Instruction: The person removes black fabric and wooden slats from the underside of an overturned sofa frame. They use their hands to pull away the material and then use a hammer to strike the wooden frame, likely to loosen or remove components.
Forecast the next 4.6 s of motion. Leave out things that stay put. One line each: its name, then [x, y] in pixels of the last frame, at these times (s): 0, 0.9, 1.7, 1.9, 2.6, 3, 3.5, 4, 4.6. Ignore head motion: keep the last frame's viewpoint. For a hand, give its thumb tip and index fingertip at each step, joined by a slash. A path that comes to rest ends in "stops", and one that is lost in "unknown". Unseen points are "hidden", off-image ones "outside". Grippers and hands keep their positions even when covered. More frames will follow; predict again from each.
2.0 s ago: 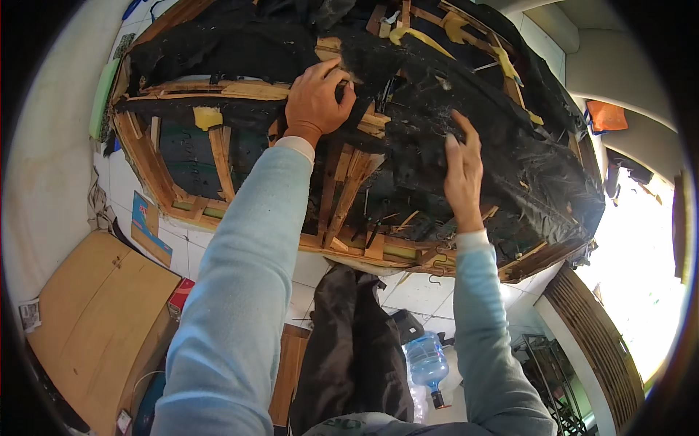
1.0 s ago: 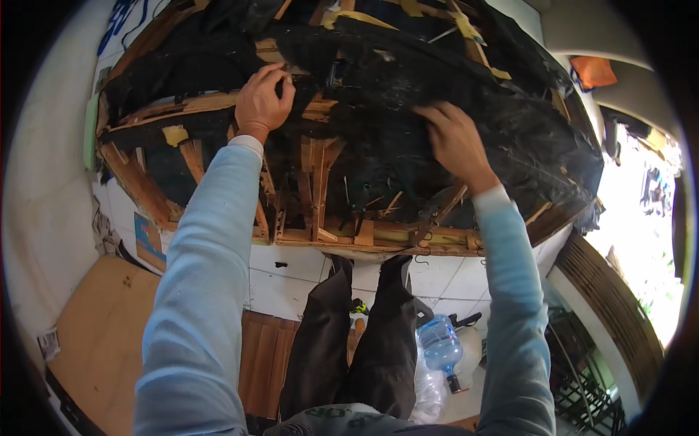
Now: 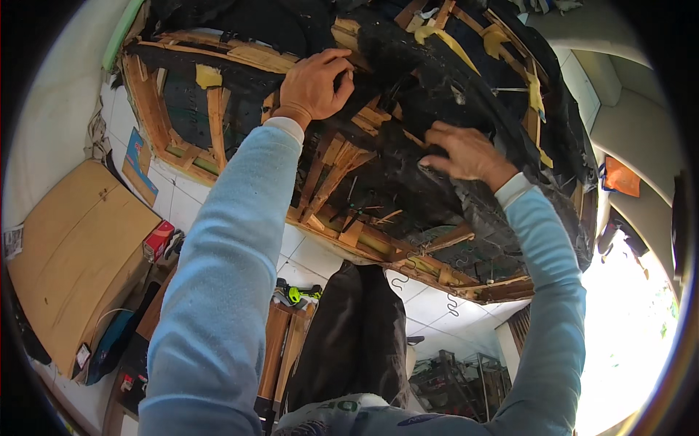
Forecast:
black fabric cover: [459, 180] [507, 205] [529, 218] [520, 223] [532, 242] [538, 237] [560, 248] [560, 248] [552, 244]
left hand: [347, 73]/[347, 67] [344, 71]/[343, 64] [338, 64]/[340, 59] [341, 60]/[343, 55] [492, 145]/[481, 126] [478, 145]/[469, 135] [479, 144]/[470, 135] [484, 144]/[474, 131] [535, 198]/[530, 188]
right hand: [427, 158]/[434, 146] [509, 238]/[517, 223] [548, 255]/[554, 230] [497, 246]/[518, 212] [500, 230]/[503, 222] [568, 251]/[569, 237] [528, 274]/[554, 251] [523, 249]/[532, 230] [528, 225]/[529, 214]

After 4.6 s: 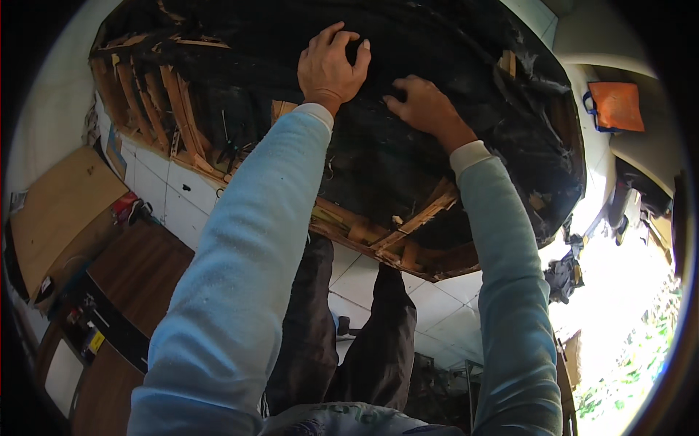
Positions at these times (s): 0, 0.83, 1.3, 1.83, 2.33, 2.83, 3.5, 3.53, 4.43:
black fabric cover: [437, 104] [439, 98] [510, 163] [492, 142] [500, 144] [485, 109] [471, 118] [472, 118] [521, 155]
right hand: [389, 95]/[399, 87] [423, 124]/[403, 110] [571, 221]/[572, 216] [464, 192]/[458, 168] [483, 207]/[480, 203] [601, 292]/[609, 285] [479, 157]/[457, 143] [480, 157]/[458, 144] [519, 190]/[529, 187]

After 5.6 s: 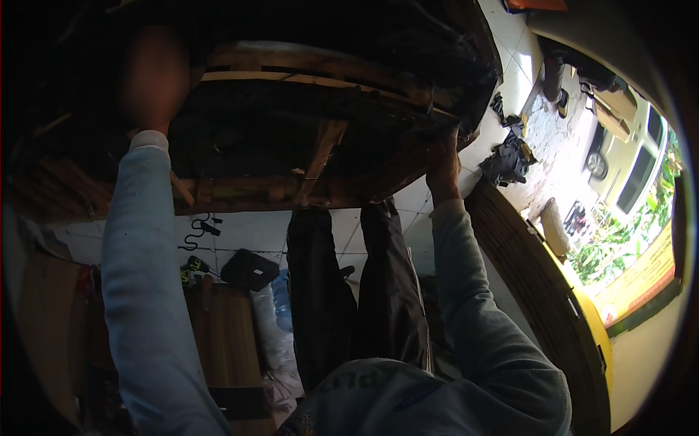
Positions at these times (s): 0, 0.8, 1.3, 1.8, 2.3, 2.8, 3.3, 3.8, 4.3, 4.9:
black fabric cover: [415, 98] [385, 111] [291, 20] stops
left hand: [169, 44]/[171, 36] [168, 43]/[172, 37] [165, 45]/[169, 38] [167, 43]/[170, 36] [167, 46]/[171, 38] [182, 43]/[181, 40] [190, 39]/[188, 38] [178, 42]/[178, 38] [185, 42]/[186, 39] [193, 38]/[190, 43]
right hand: [446, 136]/[444, 132] [446, 129]/[435, 135] [299, 219]/[300, 207] [449, 128]/[454, 130] [364, 115]/[381, 105] [291, 168]/[287, 164] [264, 144]/[257, 145] [395, 95]/[431, 94] [489, 100]/[482, 99] [225, 23]/[250, 23]

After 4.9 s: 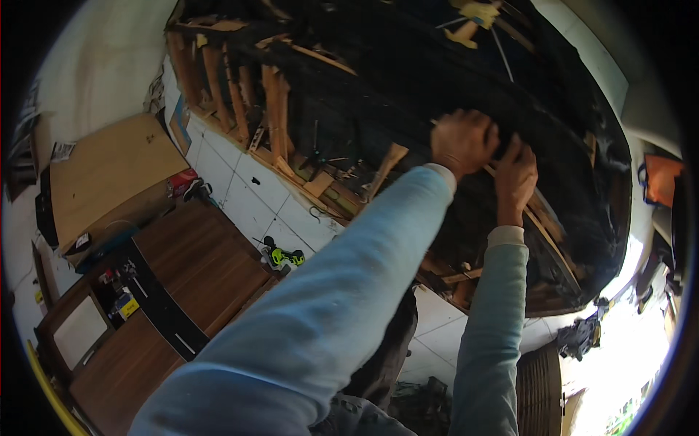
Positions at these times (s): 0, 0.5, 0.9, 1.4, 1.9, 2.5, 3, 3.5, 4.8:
black fabric cover: [491, 120] [491, 120] [417, 118] [419, 111] [414, 95] [397, 97] [407, 100] [451, 118] [459, 111]
left hand: [496, 130]/[488, 129] [345, 80]/[330, 75] [286, 65]/[300, 75] [417, 207]/[412, 216] [319, 104]/[323, 112] [302, 62]/[317, 71] [370, 140]/[370, 141] [411, 310]/[405, 287] [414, 168]/[405, 180]
right hand: [519, 141]/[523, 148] [522, 147]/[522, 160] [519, 146]/[520, 159] [513, 143]/[511, 157] [515, 145]/[516, 156] [516, 149]/[517, 162] [511, 147]/[511, 162] [510, 150]/[509, 164] [507, 154]/[505, 165]

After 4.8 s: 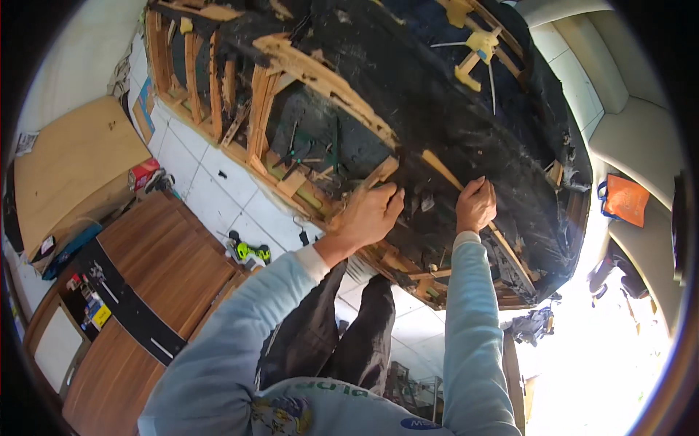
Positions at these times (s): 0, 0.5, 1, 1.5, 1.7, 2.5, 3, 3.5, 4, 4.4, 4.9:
black fabric cover: [448, 142] [439, 102] [452, 110] [495, 125] stops
thin black fabric strip: hidden hidden hidden hidden hidden [419, 246] [426, 338] [473, 310] [467, 333] [463, 347] hidden
long frayed black fabric strip: hidden hidden hidden hidden hidden hidden hidden hidden hidden [434, 196] [442, 244]
left hand: [403, 193]/[392, 201] [369, 107]/[342, 85] [450, 89]/[427, 82] [407, 154]/[387, 158] [425, 191]/[414, 197] [404, 284]/[396, 280] [475, 300]/[465, 308] [460, 328]/[451, 326] [454, 316]/[453, 308] [445, 168]/[417, 153] [443, 255]/[438, 251]
right hand: [480, 178]/[477, 186] [479, 180]/[477, 186] [476, 179]/[473, 187] [475, 176]/[471, 185] [477, 175]/[474, 183] [439, 256]/[431, 248] [408, 351]/[404, 350] [503, 293]/[494, 285] [414, 417]/[414, 417] [444, 334]/[458, 331] [463, 210]/[450, 214]

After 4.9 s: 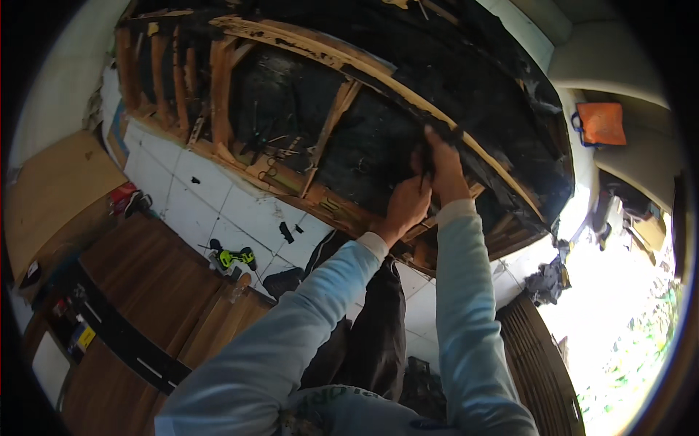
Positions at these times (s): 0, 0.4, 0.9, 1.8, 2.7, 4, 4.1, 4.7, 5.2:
long frayed black fabric strip: [424, 163] [439, 134] [489, 280] [494, 241] [513, 252] stops
short black fabric strip: hidden hidden hidden hidden [519, 224] [439, 272] [407, 274] [425, 247] hidden
left hand: [429, 179]/[424, 182] [440, 190]/[434, 195] [522, 289]/[518, 283] [526, 305]/[527, 299] [520, 212]/[506, 217] [375, 222]/[378, 245] [342, 235]/[348, 258] [426, 191]/[425, 197] [462, 133]/[457, 146]
right hand: [436, 127]/[425, 138] [456, 138]/[445, 142] [527, 319]/[522, 322] [539, 269]/[532, 271] [529, 229]/[514, 234] [456, 269]/[451, 280] [443, 268]/[438, 273] [488, 138]/[473, 144] [476, 165]/[470, 170]

